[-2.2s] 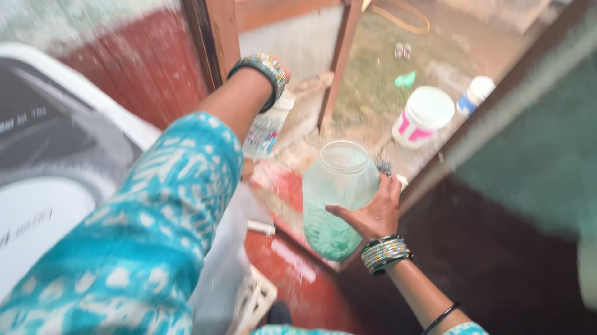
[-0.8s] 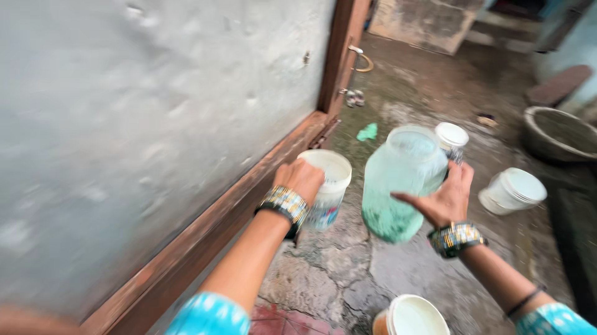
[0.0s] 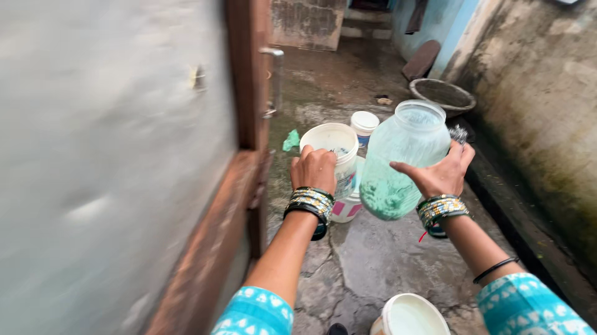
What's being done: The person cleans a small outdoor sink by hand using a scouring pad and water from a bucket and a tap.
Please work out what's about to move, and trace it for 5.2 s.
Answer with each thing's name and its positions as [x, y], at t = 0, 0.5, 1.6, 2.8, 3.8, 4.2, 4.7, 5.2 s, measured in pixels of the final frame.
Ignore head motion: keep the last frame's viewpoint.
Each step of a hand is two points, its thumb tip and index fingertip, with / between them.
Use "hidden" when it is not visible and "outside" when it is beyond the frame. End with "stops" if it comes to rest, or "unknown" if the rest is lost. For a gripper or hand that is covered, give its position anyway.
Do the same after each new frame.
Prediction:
small white printed plastic tub: [336, 162] [422, 149] outside outside [435, 303] stops
translucent green plastic jar: [403, 160] [520, 169] outside outside [548, 124] [552, 106] [576, 111] outside
steel wool scouring pad: [458, 135] [592, 150] outside [556, 234] [456, 150] [471, 142] [516, 159] [554, 156]
left hand: [327, 162]/[331, 164] [442, 129]/[448, 129] outside outside [516, 159]/[511, 158] [475, 164]/[471, 162] [457, 202]/[447, 203] [467, 206]/[459, 209]
right hand: [393, 164]/[446, 142] [519, 165]/[575, 156] outside [560, 244]/[547, 239] [473, 166]/[453, 158] [473, 151]/[469, 144] [499, 154]/[512, 155] [529, 153]/[548, 152]

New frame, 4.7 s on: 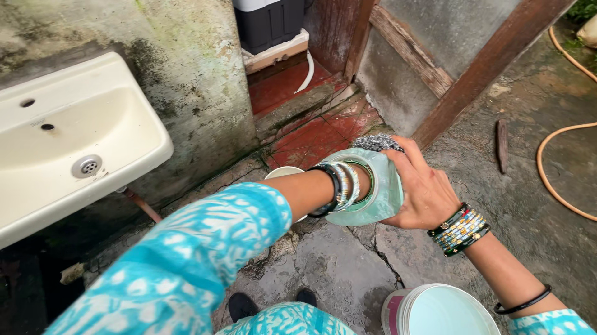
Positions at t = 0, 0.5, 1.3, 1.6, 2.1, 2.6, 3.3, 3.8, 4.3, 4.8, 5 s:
translucent green plastic jar: [366, 188] [330, 185] [325, 171] [324, 163] [331, 168] [351, 165] [347, 203] [346, 225] [344, 198] hidden hidden
steel wool scouring pad: [377, 143] [343, 135] [338, 130] [336, 133] [346, 138] [365, 144] [368, 205] [367, 232] [379, 171] [235, 75] [134, 88]
left hand: [358, 197]/[367, 192] [344, 199]/[350, 194] [336, 195]/[338, 191] [336, 193]/[337, 191] [337, 185]/[335, 184] [348, 175]/[345, 177] [352, 197]/[352, 196] [346, 213]/[346, 211] [345, 151]/[345, 149] [126, 57]/[135, 62] outside
right hand: [377, 215]/[383, 152] [348, 203]/[350, 148] [347, 195]/[350, 143] [345, 193]/[348, 144] [349, 200]/[353, 148] [356, 201]/[368, 151] [342, 220]/[368, 208] [344, 247]/[366, 234] [369, 188]/[380, 173] [236, 104]/[237, 72] [141, 110]/[138, 84]

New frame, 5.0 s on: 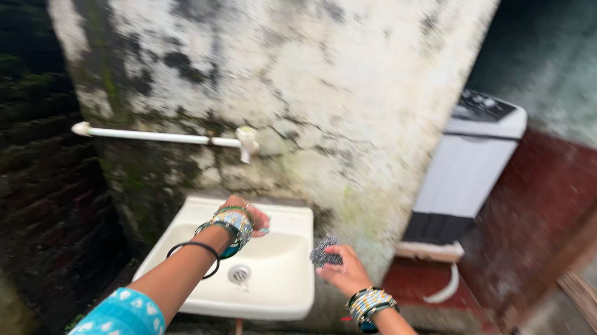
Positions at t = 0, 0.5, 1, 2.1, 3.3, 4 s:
steel wool scouring pad: [325, 253] [300, 239] [269, 242] [234, 251] [273, 227] [199, 209]
left hand: [246, 204]/[257, 209] [261, 202]/[269, 205] [248, 193]/[250, 197] [236, 259]/[234, 226] [266, 237]/[269, 226] [217, 214]/[200, 203]
right hand: [320, 271]/[327, 251] [294, 247]/[303, 239] [275, 233]/[279, 236] [237, 244]/[244, 241] [302, 246]/[305, 234] [294, 246]/[298, 230]

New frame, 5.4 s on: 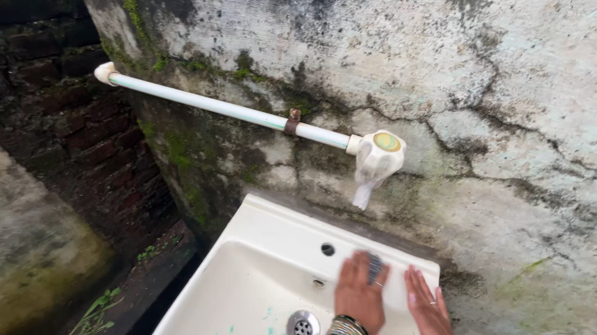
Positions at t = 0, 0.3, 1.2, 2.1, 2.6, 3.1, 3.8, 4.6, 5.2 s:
steel wool scouring pad: [372, 268] [256, 221] [351, 252] [361, 330] [308, 311] outside outside [230, 334] outside
left hand: [370, 284]/[375, 259] [272, 238]/[269, 215] [368, 269]/[355, 241] outside/[359, 322] [320, 328]/[303, 292] outside outside outside/[246, 331] outside
right hand: [409, 297]/[408, 273] [413, 301]/[409, 276] [421, 297]/[408, 274] outside/[414, 310] outside/[411, 304] outside/[382, 319] outside outside outside

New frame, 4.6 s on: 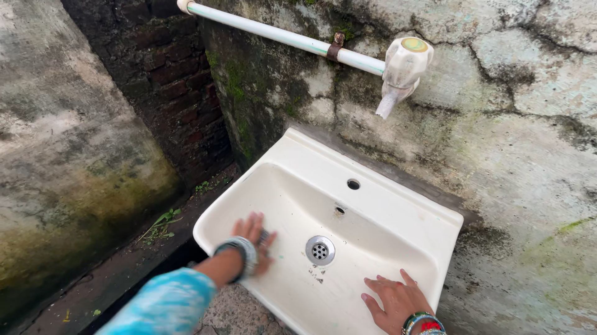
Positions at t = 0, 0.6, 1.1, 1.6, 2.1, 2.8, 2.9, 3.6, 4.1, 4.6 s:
steel wool scouring pad: [262, 238] [311, 273] [312, 303] [334, 282] [336, 303] [313, 241] [331, 248] [346, 290] hidden hidden
left hand: [275, 265]/[275, 241] [296, 282]/[312, 271] [313, 297]/[316, 296] [329, 277]/[331, 280] [328, 297]/[327, 294] [319, 266]/[325, 239] [331, 272]/[331, 244] [339, 322]/[345, 294] [263, 273]/[243, 274] [276, 284]/[261, 290]

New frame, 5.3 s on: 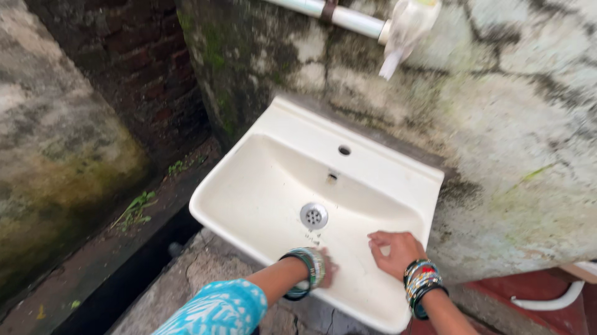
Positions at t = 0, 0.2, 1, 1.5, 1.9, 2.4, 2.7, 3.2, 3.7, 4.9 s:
steel wool scouring pad: hidden hidden [306, 121] [340, 146] [341, 138] [442, 228] outside outside outside outside
left hand: [319, 281]/[328, 268] [275, 218]/[281, 208] [310, 138]/[316, 117] [337, 157]/[344, 140] [347, 153]/[349, 131] [443, 221]/[446, 205] outside outside outside outside
right hand: [372, 244]/[370, 237] [381, 232]/[377, 221] [367, 193]/[374, 169] [375, 186]/[373, 169] [362, 202]/[367, 165] [454, 235]/[448, 224] outside outside outside outside

